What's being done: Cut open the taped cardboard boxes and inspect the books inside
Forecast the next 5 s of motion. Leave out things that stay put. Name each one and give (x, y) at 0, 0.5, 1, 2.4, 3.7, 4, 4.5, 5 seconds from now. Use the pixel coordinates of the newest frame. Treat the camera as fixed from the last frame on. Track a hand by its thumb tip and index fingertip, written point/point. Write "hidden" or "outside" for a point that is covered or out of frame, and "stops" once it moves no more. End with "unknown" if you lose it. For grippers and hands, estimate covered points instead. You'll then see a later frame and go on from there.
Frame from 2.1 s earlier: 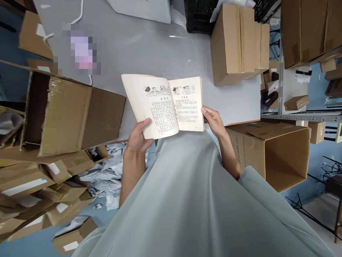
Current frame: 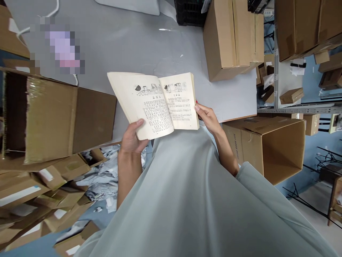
black 365 paperback book: (158, 104) (164, 106) (169, 109) (164, 105) (138, 104) (139, 102) (127, 111) (130, 107)
left hand: (146, 118)/(147, 105) (155, 124)/(161, 110) (160, 125)/(163, 117) (157, 114)/(156, 116) (130, 108)/(140, 99) (112, 95)/(139, 107) (110, 103)/(134, 107) (124, 111)/(142, 98)
right hand: (193, 105)/(184, 109) (182, 112)/(172, 106) (180, 116)/(181, 106) (178, 110)/(179, 105) (164, 93)/(173, 84) (164, 100)/(163, 108) (155, 100)/(156, 105) (153, 116)/(162, 116)

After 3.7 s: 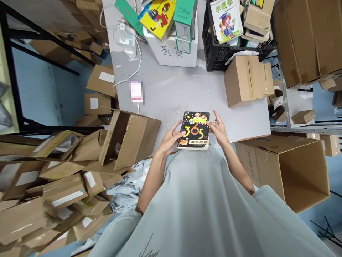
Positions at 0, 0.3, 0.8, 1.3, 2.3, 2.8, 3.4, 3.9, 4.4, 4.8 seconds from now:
black 365 paperback book: (194, 130) (193, 128) (189, 135) (189, 131) (219, 104) (240, 54) (264, 17) outside (227, 14) (226, 20)
left hand: (186, 132)/(186, 124) (178, 124)/(186, 130) (177, 129)/(183, 130) (182, 133)/(185, 123) (211, 118)/(203, 107) (229, 73)/(215, 62) (251, 39)/(235, 26) (221, 25)/(217, 16) (216, 46)/(216, 38) (204, 119)/(203, 117)
right hand: (206, 121)/(208, 113) (201, 124)/(199, 130) (199, 126)/(196, 128) (197, 136)/(198, 136) (230, 114)/(221, 114) (253, 68)/(240, 70) (274, 34)/(259, 35) (241, 11)/(236, 9) (229, 42)/(230, 35) (218, 106)/(213, 107)

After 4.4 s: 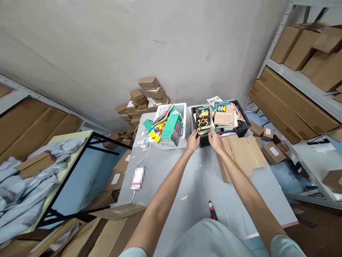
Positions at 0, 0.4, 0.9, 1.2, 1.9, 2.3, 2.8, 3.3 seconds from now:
opened long cardboard box: (111, 232) (111, 232) (111, 232) (111, 244) hidden hidden hidden hidden
left hand: (200, 137)/(200, 131) (191, 214)/(193, 209) outside outside unknown
right hand: (209, 134)/(210, 127) (204, 198)/(203, 193) (170, 215)/(173, 208) (113, 240)/(133, 212) unknown

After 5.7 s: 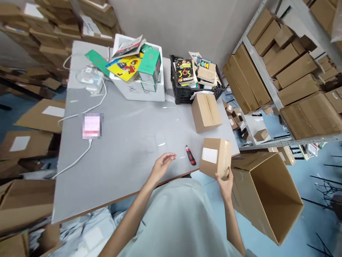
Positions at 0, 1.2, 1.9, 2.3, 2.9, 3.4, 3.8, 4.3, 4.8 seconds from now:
small taped cardboard box with white label: (215, 158) (140, 162) (138, 158) (141, 155) (143, 156) (138, 159) (138, 164) stops
left hand: (175, 156)/(174, 156) (132, 150)/(132, 147) (129, 153)/(131, 150) (128, 152)/(130, 151) (126, 153)/(130, 154) stops
right hand: (217, 173)/(228, 165) (168, 148)/(174, 144) (169, 148)/(174, 145) (169, 148)/(173, 143) (169, 149)/(172, 145) (170, 149)/(173, 145) (170, 150)/(174, 147) stops

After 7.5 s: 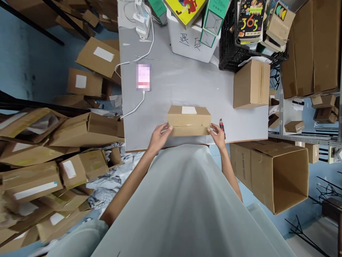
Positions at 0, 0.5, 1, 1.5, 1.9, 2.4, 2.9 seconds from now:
small taped cardboard box with white label: (189, 121) (187, 123) (189, 122) (189, 133) (190, 128) (189, 125) (191, 121)
left hand: (171, 126)/(170, 123) (168, 126)/(166, 121) (160, 126)/(168, 125) (166, 126)/(172, 125) (167, 130)/(174, 131) (171, 126)/(171, 123) (171, 121)/(175, 125)
right hand: (207, 129)/(209, 123) (207, 128)/(207, 126) (203, 133)/(208, 124) (203, 133)/(205, 124) (201, 138)/(204, 129) (205, 125)/(205, 123) (208, 124)/(207, 122)

